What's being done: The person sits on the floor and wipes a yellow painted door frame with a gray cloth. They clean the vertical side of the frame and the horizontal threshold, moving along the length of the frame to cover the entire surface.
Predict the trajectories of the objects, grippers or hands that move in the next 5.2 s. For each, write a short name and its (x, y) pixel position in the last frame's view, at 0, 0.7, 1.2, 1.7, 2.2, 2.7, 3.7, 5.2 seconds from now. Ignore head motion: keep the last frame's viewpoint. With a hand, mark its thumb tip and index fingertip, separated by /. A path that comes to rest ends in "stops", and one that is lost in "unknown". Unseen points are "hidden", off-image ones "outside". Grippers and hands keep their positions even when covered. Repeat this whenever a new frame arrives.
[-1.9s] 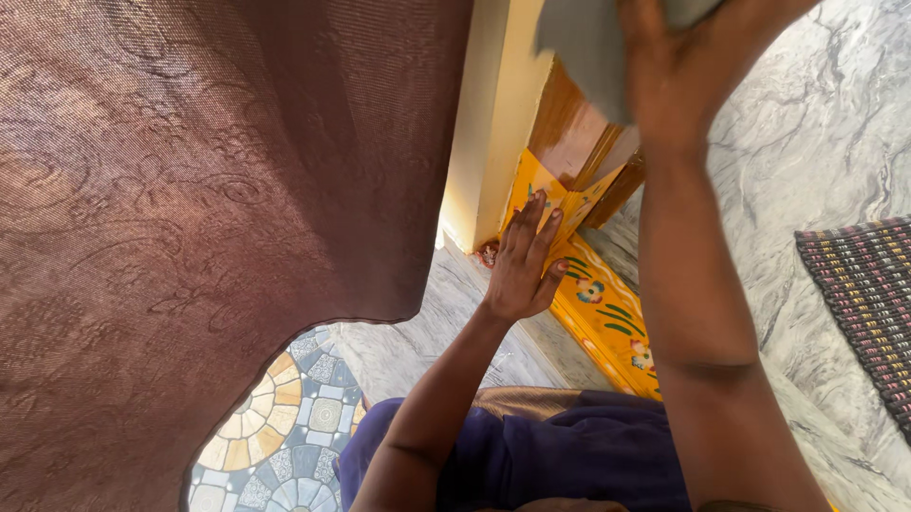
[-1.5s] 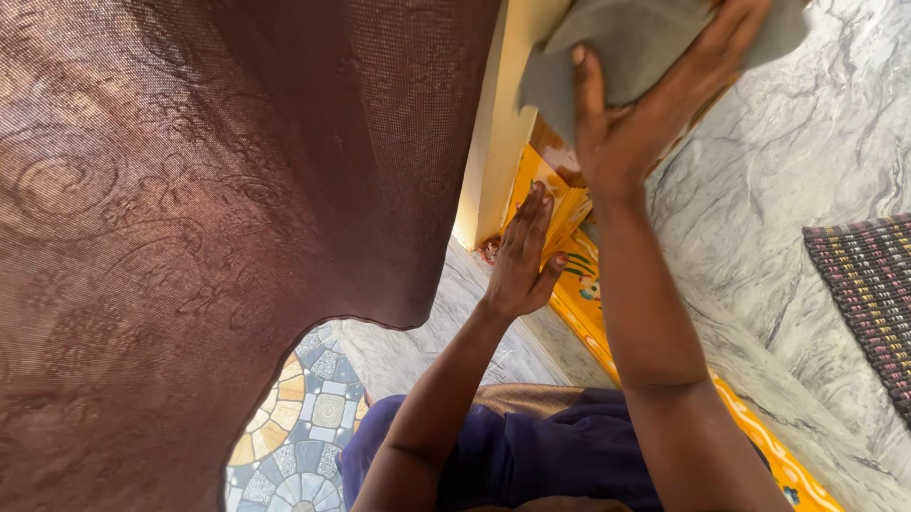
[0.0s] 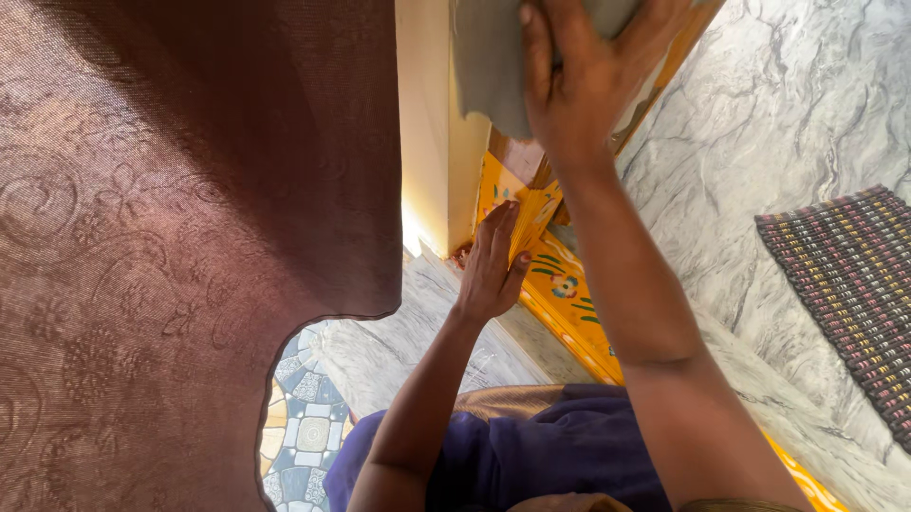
gray cloth: (520, 50) (516, 203) (519, 139) (525, 27) (541, 140) (532, 224) (622, 301) (613, 300)
left hand: (526, 251)/(511, 204) (514, 241)/(482, 197) (521, 245)/(495, 198) (524, 254)/(502, 204) (524, 258)/(506, 212) (529, 244)/(522, 240) (686, 346)/(655, 298) (676, 347)/(650, 303)
right hand: (534, 14)/outside (493, 211)/(495, 191) unknown

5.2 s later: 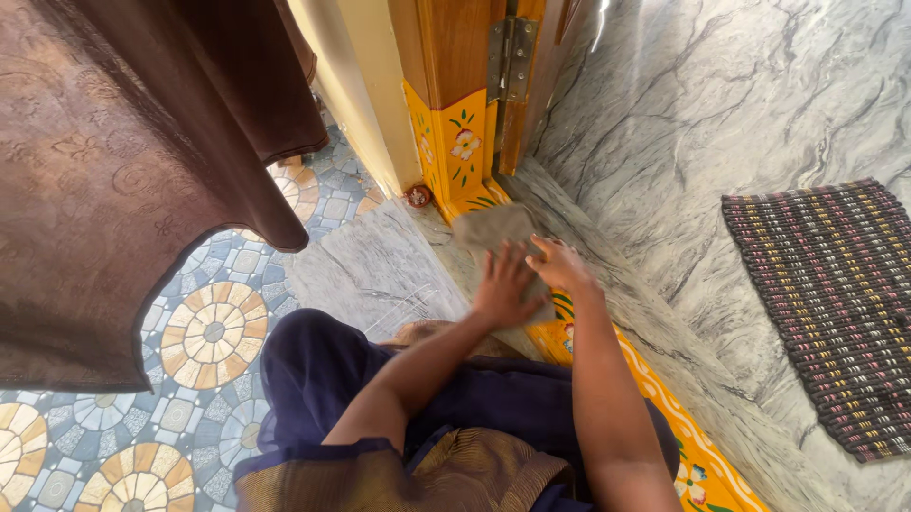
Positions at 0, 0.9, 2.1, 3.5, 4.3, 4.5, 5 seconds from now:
gray cloth: (501, 249) (479, 218) (480, 224) (482, 214) (483, 226) (479, 217) (493, 244)
left hand: (545, 299)/(534, 258) (513, 245)/(508, 215) (512, 246)/(509, 216) (511, 204)/(493, 178) (510, 223)/(506, 200) (507, 209)/(499, 185) (519, 255)/(517, 224)
right hand: (529, 258)/(536, 231) (499, 290)/(520, 237) (508, 305)/(525, 231) stops

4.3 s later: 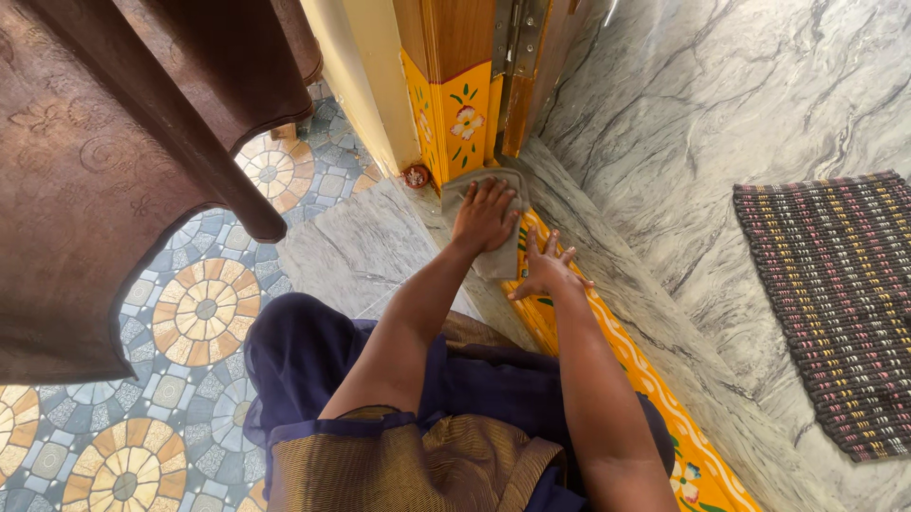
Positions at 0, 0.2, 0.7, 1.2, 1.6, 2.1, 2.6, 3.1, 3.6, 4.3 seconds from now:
gray cloth: (485, 216) (483, 206) (496, 235) (492, 218) (488, 210) (494, 241) (482, 211) (490, 232) (504, 249) (510, 223)
left hand: (514, 214)/(511, 190) (511, 199)/(504, 174) (521, 247)/(521, 216) (522, 216)/(521, 187) (521, 207)/(515, 178) (521, 249)/(525, 219) (513, 202)/(515, 179) (521, 236)/(523, 208) (529, 233)/(527, 214) (501, 259)/(498, 211)
right hand: (507, 300)/(533, 227) (507, 300)/(533, 227) (511, 301)/(533, 228) (507, 302)/(531, 226) (507, 303)/(531, 228) (510, 306)/(532, 229) (506, 297)/(533, 228) (507, 301)/(533, 232) (518, 276)/(530, 223) (489, 243)/(517, 216)

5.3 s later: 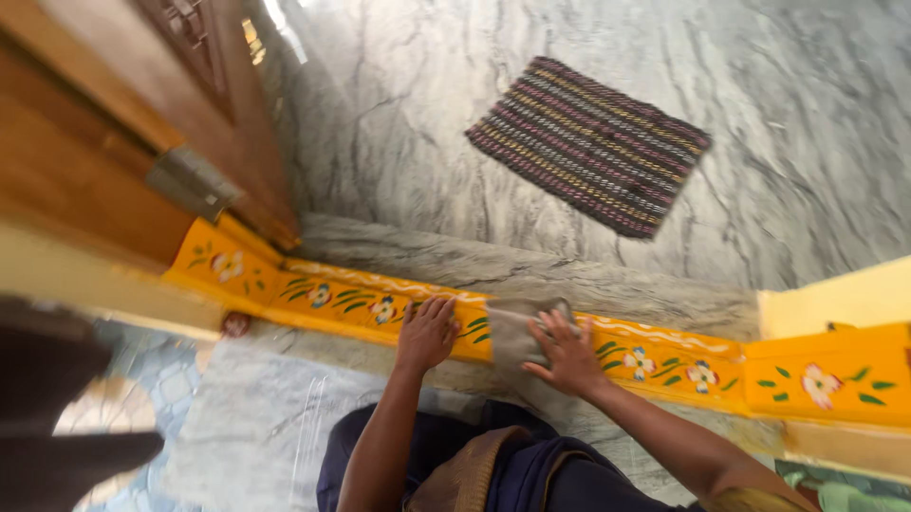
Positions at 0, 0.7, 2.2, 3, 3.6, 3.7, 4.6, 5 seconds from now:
gray cloth: (530, 338) (615, 346) (611, 361) (567, 331) (588, 327) (552, 320) (543, 346) (547, 345)
left hand: (459, 326)/(452, 299) (479, 300)/(470, 284) outside (580, 332)/(573, 292) (602, 327)/(594, 291) (564, 315)/(552, 281) (542, 340)/(530, 310) (560, 343)/(544, 308)
right hand: (525, 367)/(533, 320) (602, 365)/(623, 322) (594, 363)/(612, 321) (629, 311)/(643, 305) (659, 313)/(670, 308) (656, 314)/(669, 308) (597, 332)/(617, 318) (597, 332)/(616, 318)

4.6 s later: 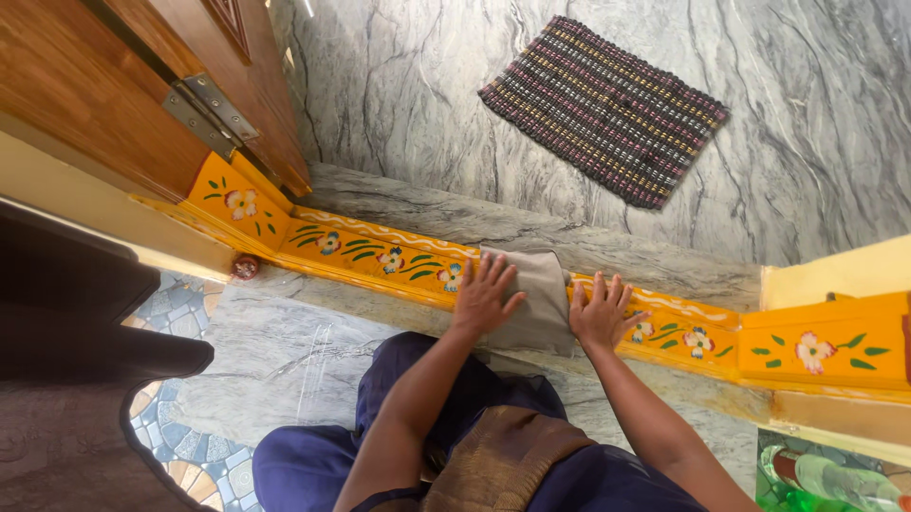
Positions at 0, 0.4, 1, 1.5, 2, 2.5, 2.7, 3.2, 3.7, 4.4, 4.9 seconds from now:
gray cloth: (522, 299) (527, 297) (392, 266) (538, 296) (362, 254) (473, 271) (515, 280) (614, 289) (663, 299) (605, 291) (662, 307)
left hand: (522, 293)/(511, 262) (540, 296)/(526, 260) (423, 259)/(403, 236) (563, 302)/(561, 271) (393, 242)/(375, 222) (498, 266)/(483, 243) (536, 269)/(524, 244) (473, 262)/(469, 237) stops
right hand: (578, 287)/(600, 274) (579, 287)/(599, 274) (581, 289)/(603, 277) (570, 300)/(588, 276) (565, 300)/(581, 279) (564, 294)/(581, 276) (544, 286)/(559, 262) (589, 272)/(609, 255) (637, 277)/(661, 269) (577, 277)/(596, 260) (642, 283)/(664, 276)

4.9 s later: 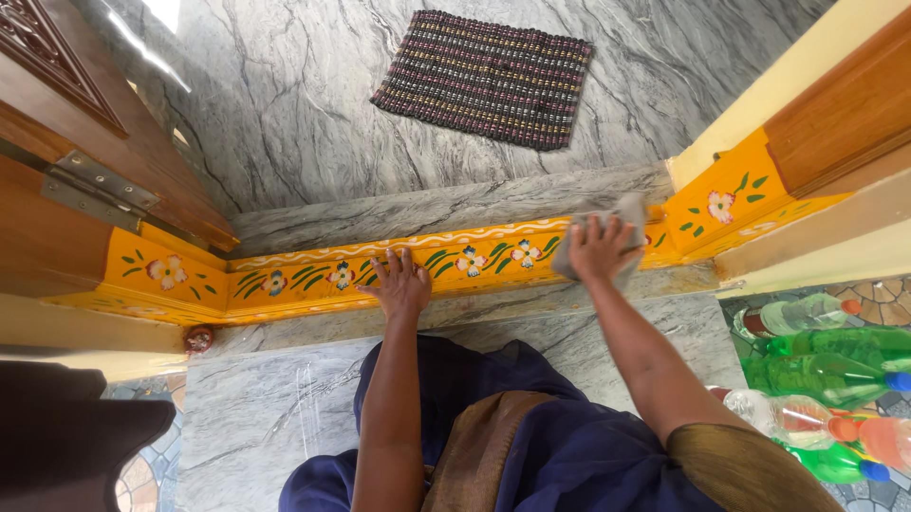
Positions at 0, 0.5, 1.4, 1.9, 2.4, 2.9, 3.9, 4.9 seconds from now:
gray cloth: (602, 242) (476, 264) (490, 265) (603, 242) (606, 220) (583, 248) (496, 234) (422, 264)
left hand: (418, 271)/(403, 248) (418, 270)/(403, 247) (416, 268)/(401, 249) (415, 266)/(400, 246) (416, 264)/(403, 245) (418, 266)/(404, 247) (415, 268)/(401, 249) (436, 289)/(426, 260)
right hand: (576, 228)/(593, 214) (459, 265)/(472, 236) (471, 265)/(483, 235) (587, 230)/(603, 211) (629, 193)/(628, 182) (578, 277)/(580, 261) (480, 239)/(494, 226) (435, 256)/(435, 234)

